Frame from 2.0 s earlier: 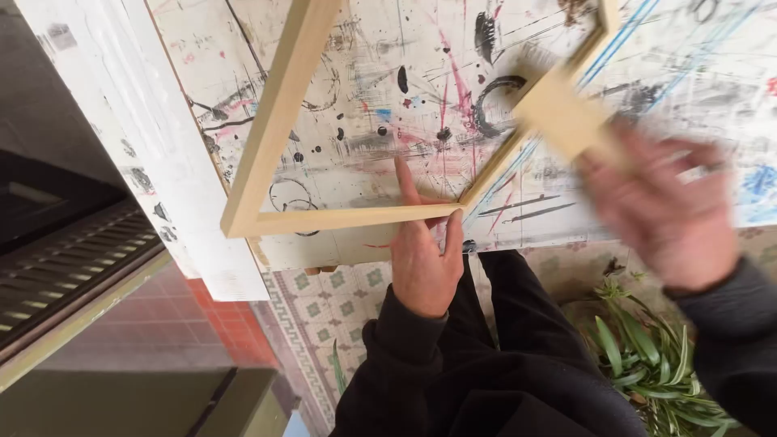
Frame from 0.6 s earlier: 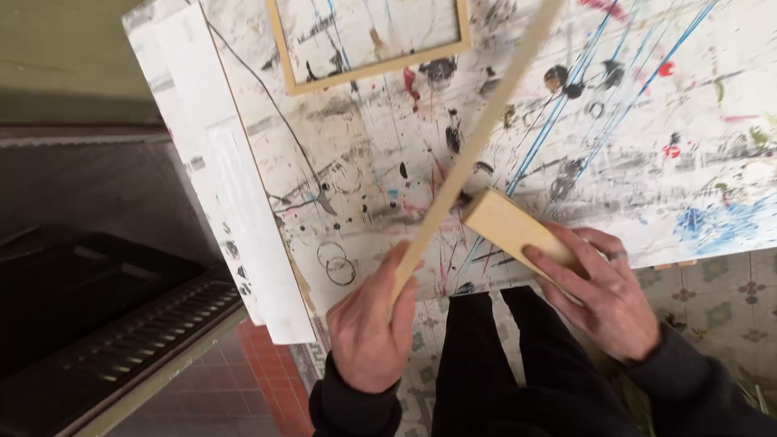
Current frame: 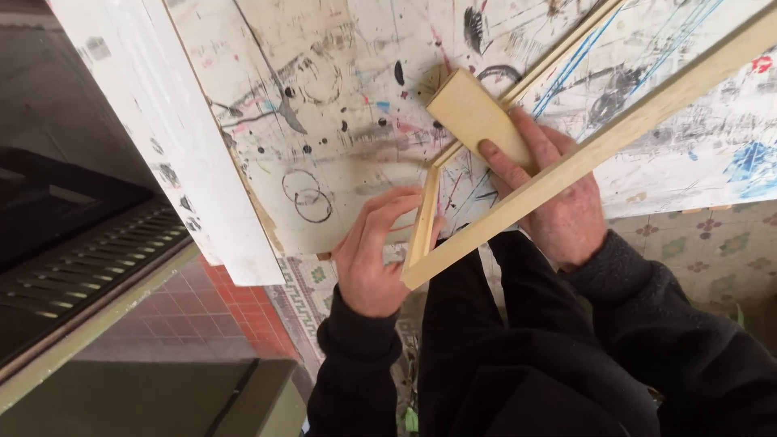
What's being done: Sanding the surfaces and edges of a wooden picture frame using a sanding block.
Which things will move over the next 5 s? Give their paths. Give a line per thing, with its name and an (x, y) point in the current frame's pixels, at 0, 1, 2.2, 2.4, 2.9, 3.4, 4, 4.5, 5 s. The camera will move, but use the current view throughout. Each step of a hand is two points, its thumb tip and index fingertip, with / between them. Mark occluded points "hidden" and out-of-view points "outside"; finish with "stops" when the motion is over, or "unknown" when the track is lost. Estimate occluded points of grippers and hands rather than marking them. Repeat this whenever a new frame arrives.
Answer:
light wooden picture frame: (571, 109) (540, 142) (541, 140) (544, 143) (543, 141) (550, 136) (554, 133) (560, 124) (566, 122)
wooden sanding block: (495, 140) (474, 151) (491, 168) (472, 170) (479, 155) (501, 139) (512, 129) (506, 166) (484, 165)
left hand: (439, 221)/(413, 194) (429, 213)/(414, 199) (432, 210)/(417, 201) (431, 211)/(415, 202) (432, 216)/(418, 202) (433, 215)/(419, 203) (441, 220)/(421, 200) (438, 220)/(418, 201) (456, 228)/(422, 199)
right hand: (497, 183)/(483, 145) (486, 190)/(470, 162) (498, 201)/(486, 168) (483, 205)/(467, 174) (480, 193)/(469, 164) (490, 184)/(479, 147) (501, 183)/(491, 149) (513, 199)/(500, 161) (499, 190)/(480, 159)

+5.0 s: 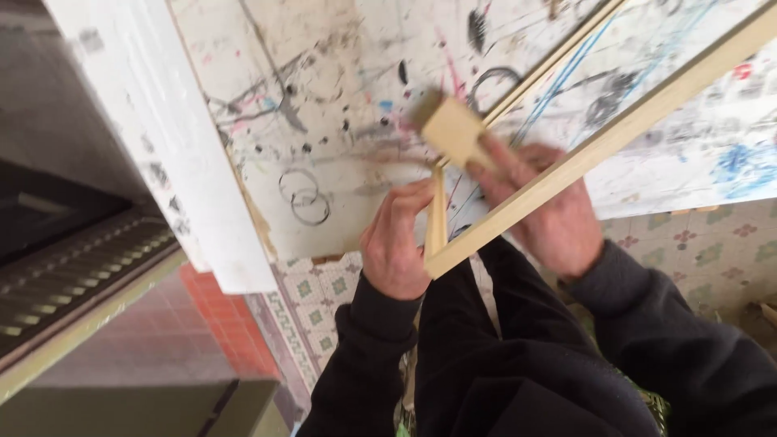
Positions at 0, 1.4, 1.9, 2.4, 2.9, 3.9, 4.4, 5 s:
light wooden picture frame: (571, 112) (592, 106) (596, 100) (605, 97) (604, 98) (603, 96) (605, 93) (591, 89)
wooden sanding block: (486, 160) (573, 88) (538, 144) (542, 127) (619, 82) (580, 68) (596, 113) (624, 64)
left hand: (462, 220)/(429, 189) (455, 161)/(451, 160) (453, 161)/(447, 161) (456, 162)/(451, 162) (457, 163)/(453, 163) (460, 160)/(456, 162) (457, 160)/(453, 162) (464, 167)/(439, 153)
right hand: (500, 186)/(483, 154) (534, 124)/(533, 87) (541, 169)/(532, 140) (533, 140)/(524, 107) (576, 114)/(575, 80) (564, 110)/(550, 81) (594, 116)/(584, 87) (589, 103)/(595, 64)

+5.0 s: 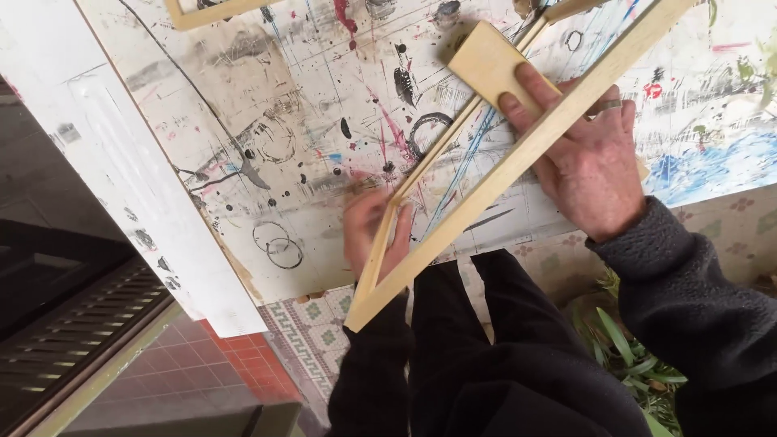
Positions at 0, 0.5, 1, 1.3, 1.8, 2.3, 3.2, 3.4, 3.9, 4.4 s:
wooden sanding block: (534, 100) (533, 95) (527, 78) (528, 73) (546, 89) (518, 128) (531, 118) (501, 102) (547, 70) (561, 94)
left hand: (408, 205)/(382, 196) (452, 140)/(450, 122) (446, 142)/(447, 125) (448, 141)/(449, 125) (449, 134)/(450, 121) (449, 138)/(452, 122) (450, 134)/(455, 121) (451, 139)/(453, 126) (450, 134)/(453, 121) (451, 132)/(454, 117)
right hand: (512, 136)/(507, 103) (516, 145)/(503, 102) (514, 115)/(506, 84) (517, 115)/(504, 87) (533, 119)/(528, 96) (514, 135)/(508, 109) (527, 131)/(522, 101) (511, 122)/(520, 87) (514, 106)/(511, 74) (540, 121)/(530, 87)

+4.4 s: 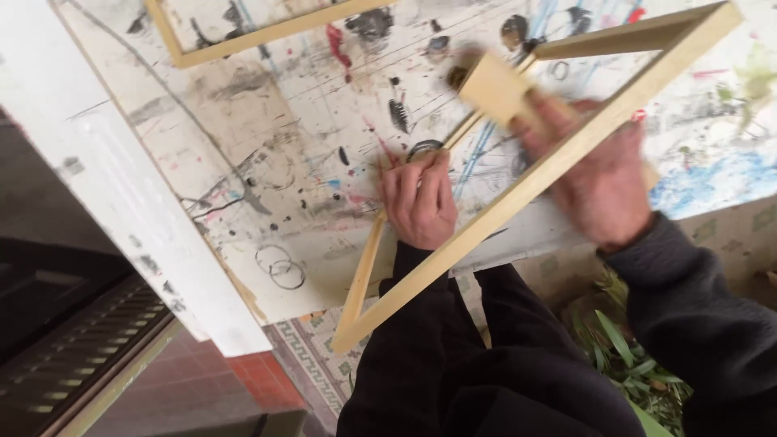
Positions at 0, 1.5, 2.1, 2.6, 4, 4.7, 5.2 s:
light wooden picture frame: (500, 155) (492, 154) (490, 165) (490, 160) (505, 161) (482, 187) (382, 109)
wooden sanding block: (549, 125) (540, 128) (558, 123) (555, 126) (540, 97) (537, 90) (531, 105)
left hand: (445, 161)/(447, 148) (443, 161)/(446, 148) (444, 162)/(446, 151) (446, 159)/(449, 148) (392, 235)/(382, 222) (380, 240)/(368, 231) (371, 222)/(359, 211)

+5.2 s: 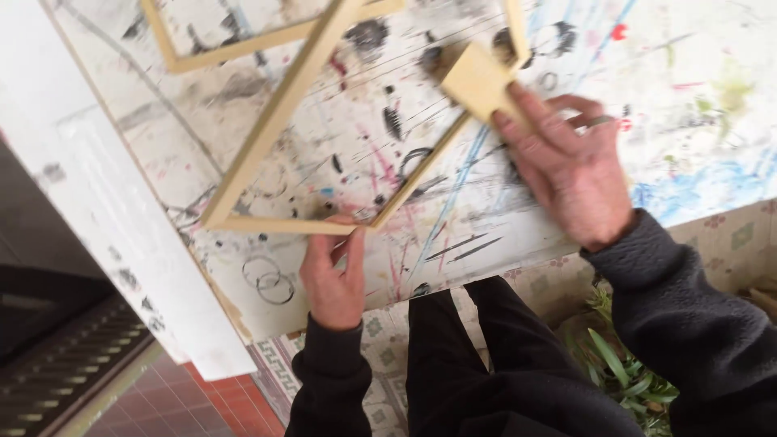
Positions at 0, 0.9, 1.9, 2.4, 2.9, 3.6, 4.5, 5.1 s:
light wooden picture frame: (370, 119) (377, 104) (464, 207) (470, 212) (472, 212) (466, 209) (467, 202) (378, 135)
wooden sanding block: (516, 115) (539, 130) (536, 136) (534, 139) (542, 139) (532, 151) (538, 142) (540, 141)
left hand: (359, 232)/(347, 221) (366, 231)/(354, 221) (418, 237)/(418, 212) (414, 238)/(418, 213) (416, 238)/(418, 214) (415, 237)/(417, 215) (418, 236)/(419, 214) (402, 238)/(396, 228)
right hand: (510, 146)/(503, 120) (526, 148)/(511, 120) (514, 175)/(500, 134) (512, 181)/(495, 135) (520, 175)/(503, 134) (521, 169)/(503, 134) (522, 179)/(501, 140) (530, 172)/(504, 138)

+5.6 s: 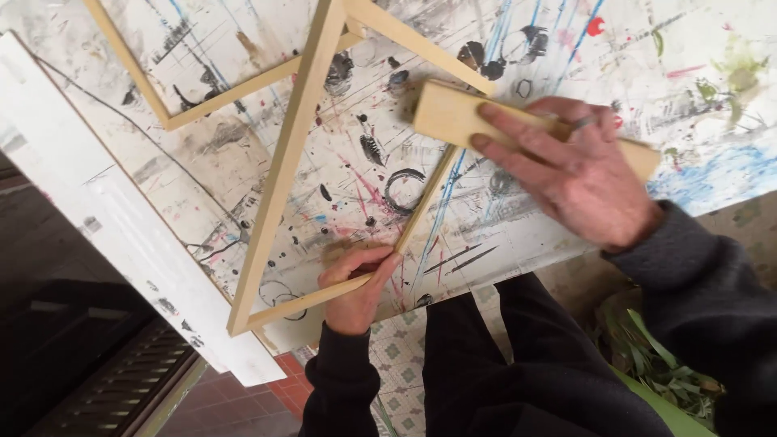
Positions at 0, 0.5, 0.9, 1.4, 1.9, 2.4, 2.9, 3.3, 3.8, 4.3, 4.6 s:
wooden sanding block: (532, 136) (541, 140) (521, 135) (524, 131) (519, 161) (500, 147) (501, 175) (484, 145) (445, 212) (470, 190) (462, 215)
right hand: (511, 171)/(478, 148) (516, 177)/(488, 150) (500, 168)/(475, 147) (512, 165)/(483, 138) (515, 177)/(483, 162) (485, 176)/(460, 153) (504, 183)/(468, 172) (472, 174)/(456, 163) (456, 215)/(427, 195) (464, 207)/(441, 197) (472, 222)/(443, 211)

